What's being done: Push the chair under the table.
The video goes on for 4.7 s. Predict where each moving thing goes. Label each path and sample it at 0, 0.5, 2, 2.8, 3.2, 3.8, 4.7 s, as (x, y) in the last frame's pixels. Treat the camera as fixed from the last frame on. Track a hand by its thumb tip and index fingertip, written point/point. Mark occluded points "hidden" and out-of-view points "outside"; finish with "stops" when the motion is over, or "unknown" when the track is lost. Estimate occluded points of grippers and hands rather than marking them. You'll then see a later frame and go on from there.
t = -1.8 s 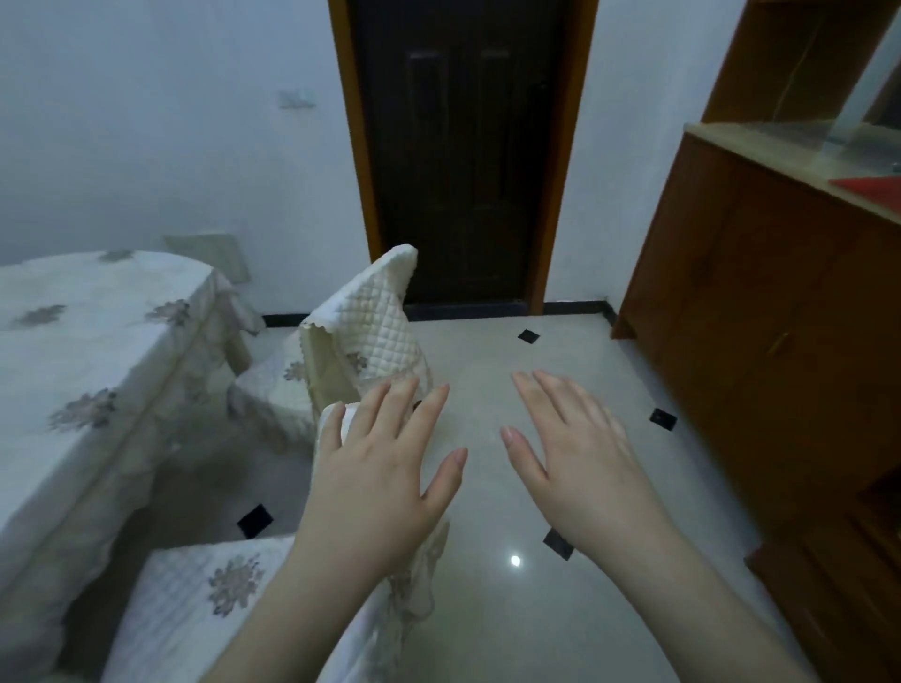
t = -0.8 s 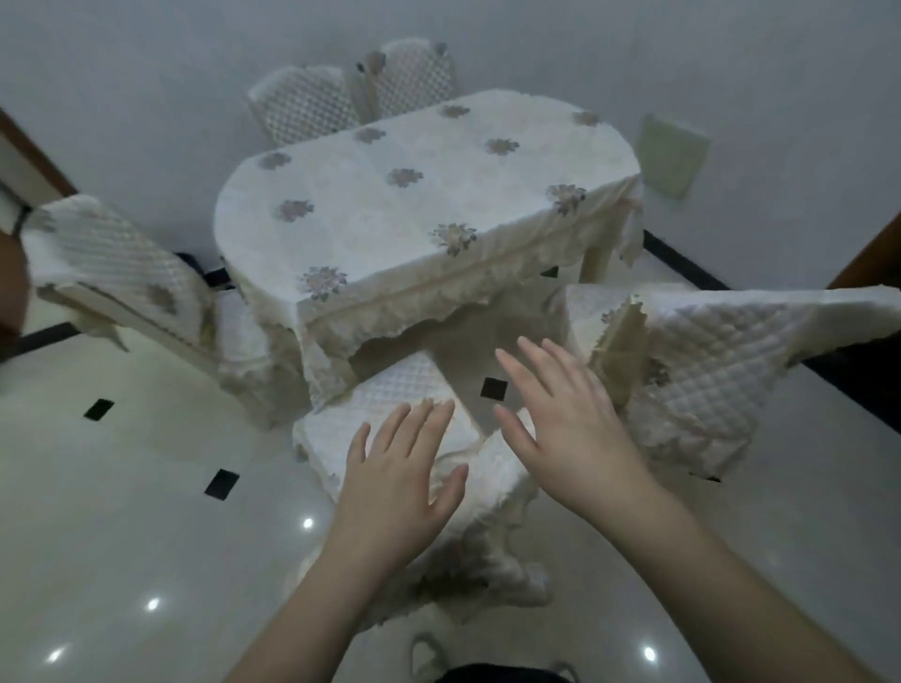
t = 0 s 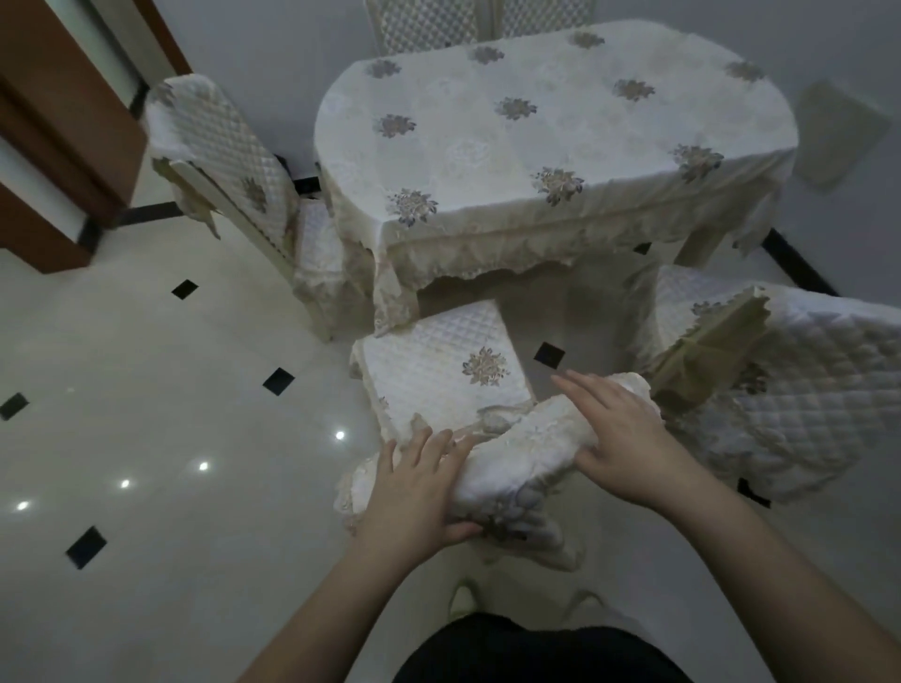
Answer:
dining chair with white quilted cover: (472, 444) (475, 448) (480, 429) (534, 408) (539, 383) (546, 368) (527, 334)
left hand: (480, 533)/(466, 441) (483, 524)/(470, 457) (424, 494)/(425, 480) (487, 440)/(483, 429) (502, 395)/(496, 386) (515, 370)/(507, 358) (479, 324)/(476, 320)
right hand: (580, 446)/(554, 376) (576, 464)/(550, 420) (582, 426)/(575, 406) (651, 401)/(645, 381) (648, 365)/(633, 343) (650, 346)/(634, 330) (605, 314)/(601, 292)

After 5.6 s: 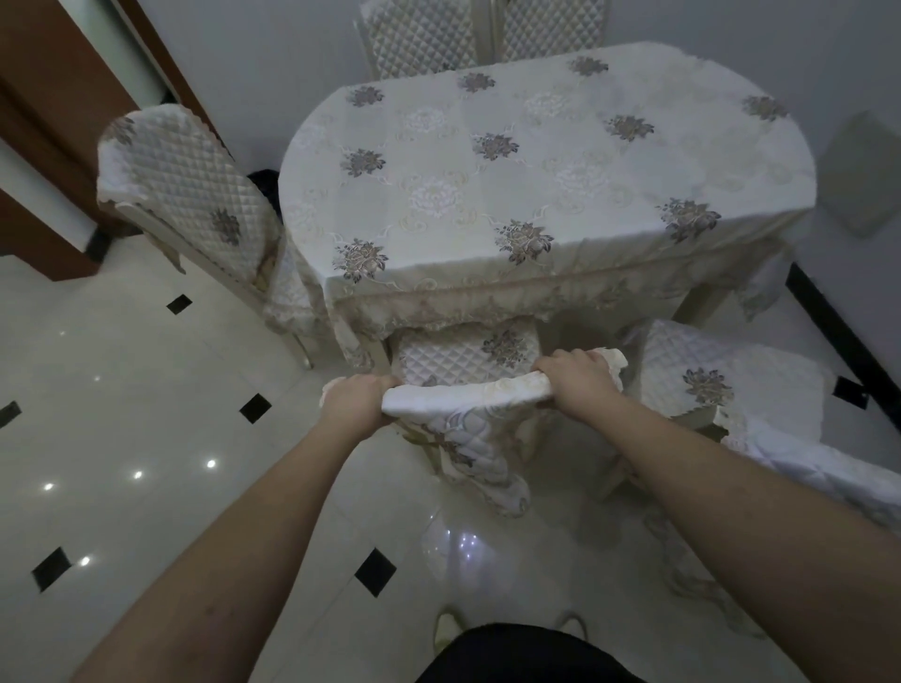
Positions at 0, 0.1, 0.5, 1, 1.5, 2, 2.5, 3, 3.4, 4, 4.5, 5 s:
dining chair with white quilted cover: (467, 406) (468, 406) (469, 410) (493, 422) (497, 406) (500, 410) (506, 414) (487, 419) stops
dining chair with white quilted cover: (753, 451) (753, 451) (753, 451) (753, 451) (753, 451) (753, 451) (753, 451) (753, 451) (724, 452) (706, 450) (709, 464) (684, 467)
left hand: (396, 405)/(395, 396) (396, 407)/(395, 397) (385, 411)/(389, 404) (424, 421)/(426, 414) (437, 405)/(437, 394) (463, 434)/(463, 381) (463, 433)/(468, 407) (654, 497)/(662, 432) (845, 541)/(874, 464) (823, 512)/(812, 446) (812, 473)/(793, 453) (791, 506)/(774, 484)
right hand: (536, 400)/(534, 371) (536, 401)/(534, 371) (543, 400)/(545, 376) (583, 409)/(577, 394) (582, 390)/(577, 371) (594, 399)/(598, 364) (666, 437)/(672, 385) (834, 545)/(861, 484) outside outside outside outside

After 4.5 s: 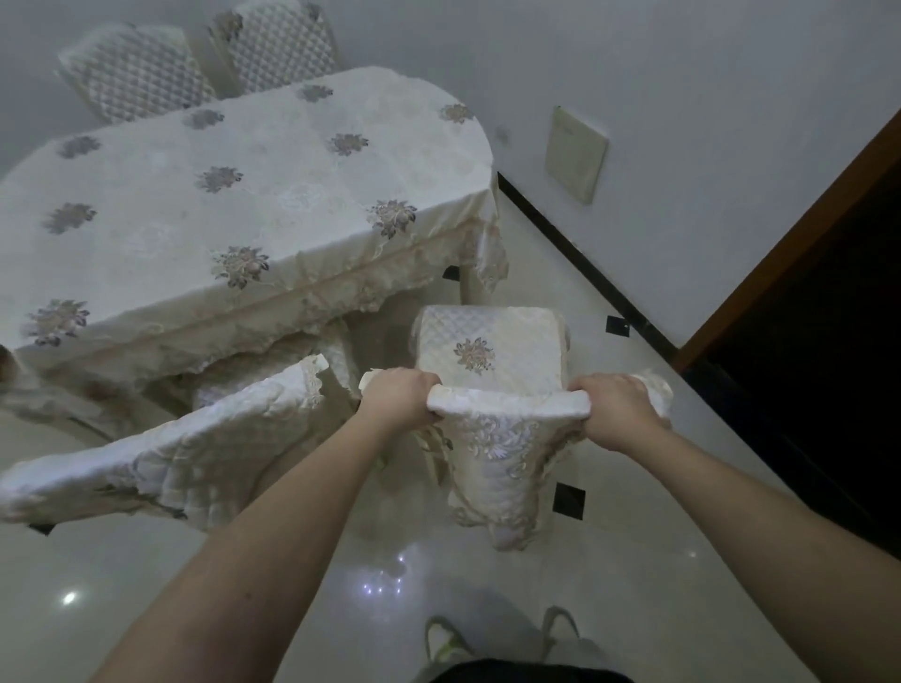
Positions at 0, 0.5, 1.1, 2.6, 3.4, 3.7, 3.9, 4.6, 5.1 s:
dining chair with white quilted cover: (225, 444) (225, 444) (225, 444) (225, 444) (225, 444) (225, 444) (225, 444) (225, 444) (254, 440)
dining chair with white quilted cover: (496, 420) (478, 429) (459, 421) (449, 361) (442, 346) (438, 344) (439, 343) (447, 337) (441, 345)
left hand: (439, 407)/(431, 395) (426, 439)/(417, 426) (425, 434)/(410, 423) (413, 345)/(404, 330) (394, 322)/(384, 311) (393, 324)/(383, 316) (381, 330)/(382, 316) (334, 349)/(311, 331) (199, 461)/(171, 412)
right hand: (581, 416)/(565, 395) (580, 424)/(553, 410) (563, 397)/(534, 383) (523, 303)/(497, 290) (506, 280)/(480, 270) (503, 281)/(479, 272) (504, 278)/(482, 273) (461, 303)/(433, 275) (272, 414)/(260, 361)

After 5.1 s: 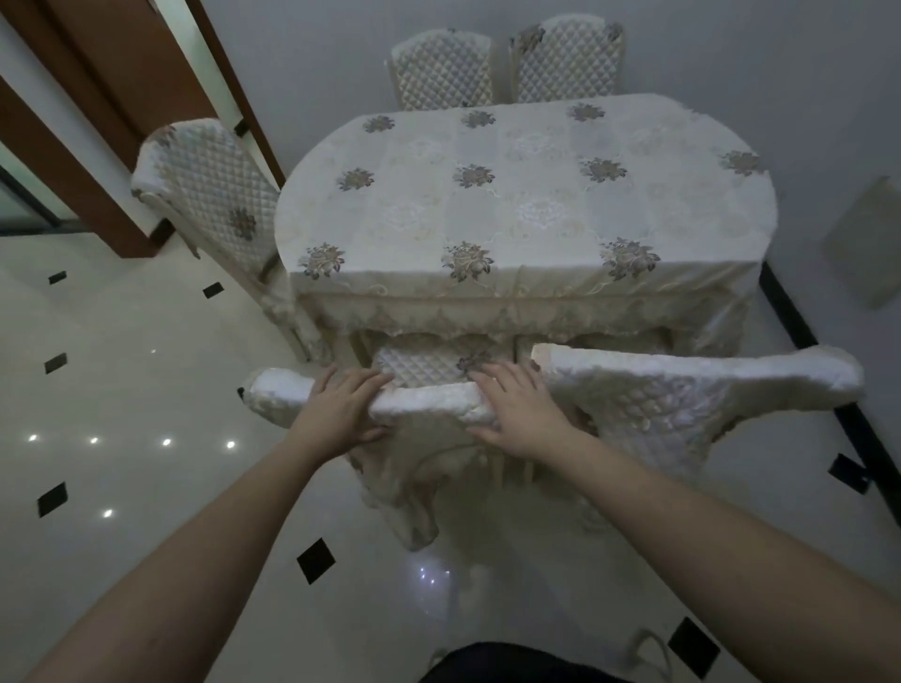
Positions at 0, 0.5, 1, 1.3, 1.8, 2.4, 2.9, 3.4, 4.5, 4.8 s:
dining chair with white quilted cover: (420, 423) (416, 408) (417, 395) (418, 394) (411, 410) stops
dining chair with white quilted cover: (648, 415) (648, 415) (648, 415) (648, 415) (648, 415) (634, 411) (629, 413) (632, 419) stops
left hand: (391, 436)/(385, 382) (364, 411)/(360, 382) (365, 396)/(360, 367) (366, 393)/(361, 364) (401, 404)/(404, 350) (450, 389)/(454, 365) (450, 383)/(451, 366) (448, 383)/(452, 362) (451, 380)/(453, 361) (464, 395)/(465, 353)
right hand: (467, 427)/(473, 371) (446, 391)/(450, 369) (454, 380)/(449, 350) (457, 381)/(449, 346) (544, 402)/(553, 334) (647, 376)/(641, 364) (640, 379)/(629, 366) (655, 384)/(633, 368) (647, 388)/(634, 368) (631, 401)/(627, 351)

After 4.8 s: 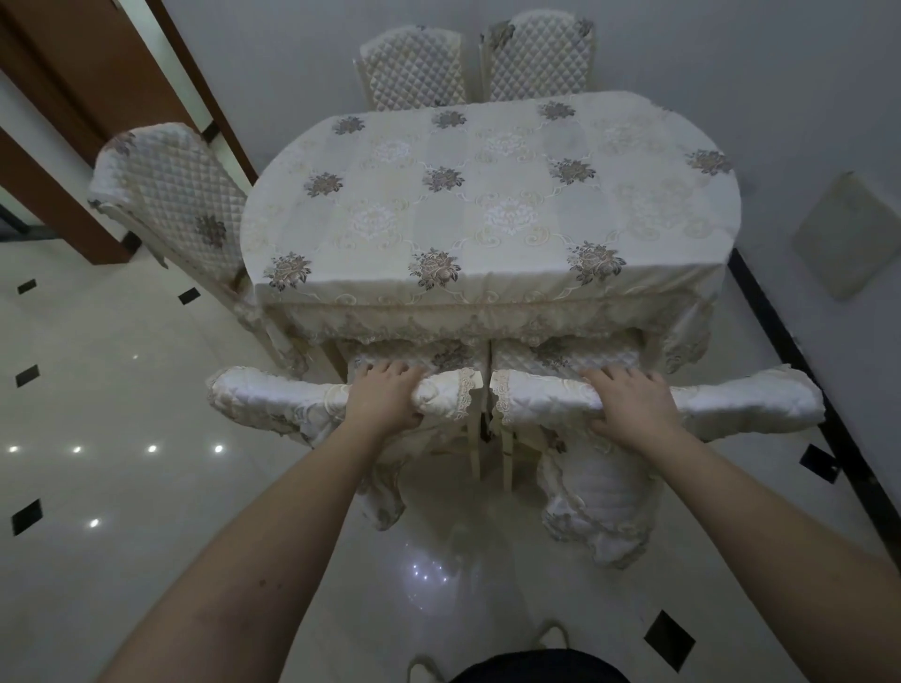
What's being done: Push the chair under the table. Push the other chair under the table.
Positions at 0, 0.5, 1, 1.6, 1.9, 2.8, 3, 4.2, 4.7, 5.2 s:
dining chair with white quilted cover: (598, 430) (607, 449) (607, 449) (607, 449) (607, 449) (607, 449) hidden hidden hidden hidden
left hand: (422, 411)/(424, 368) (427, 450)/(423, 393) (526, 540)/(512, 502) outside outside outside outside outside outside outside
right hand: (586, 414)/(582, 364) (589, 446)/(601, 400) (690, 584)/(698, 515) outside outside outside outside outside outside outside

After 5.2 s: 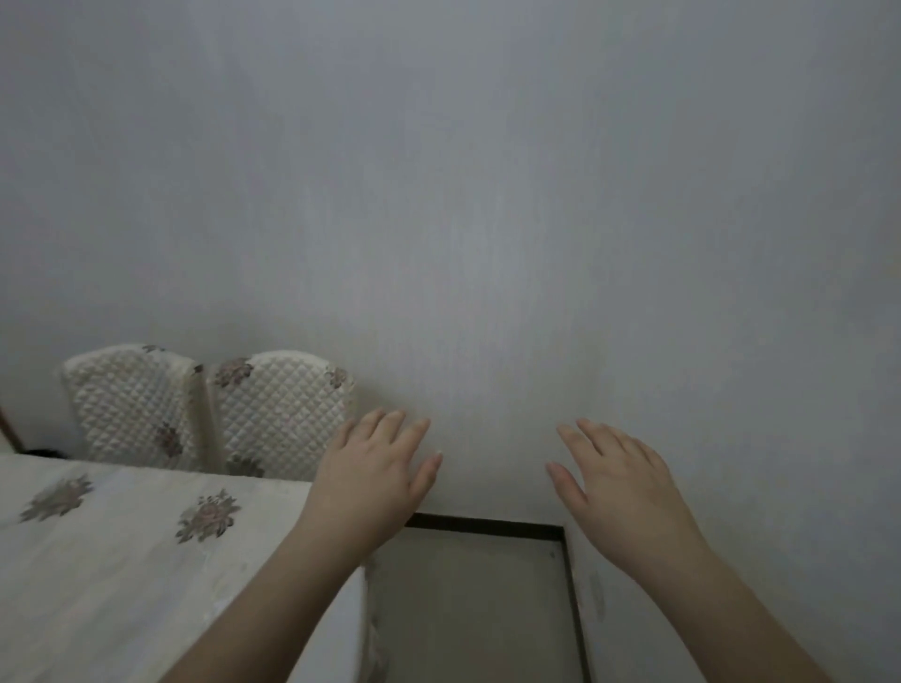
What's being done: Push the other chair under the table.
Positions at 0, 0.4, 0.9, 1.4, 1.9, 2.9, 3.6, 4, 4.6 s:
left hand: (432, 458)/(413, 440) (442, 381)/(429, 373) (423, 335)/(409, 333) (340, 323)/(332, 321) (297, 347)/(288, 348) (298, 351)/(289, 357) (293, 357)/(284, 364) stops
right hand: (557, 463)/(570, 442) (509, 366)/(513, 359) (470, 323)/(469, 314) (383, 316)/(381, 312) (335, 327)/(331, 326) (317, 373)/(311, 355) (313, 377)/(306, 361) stops

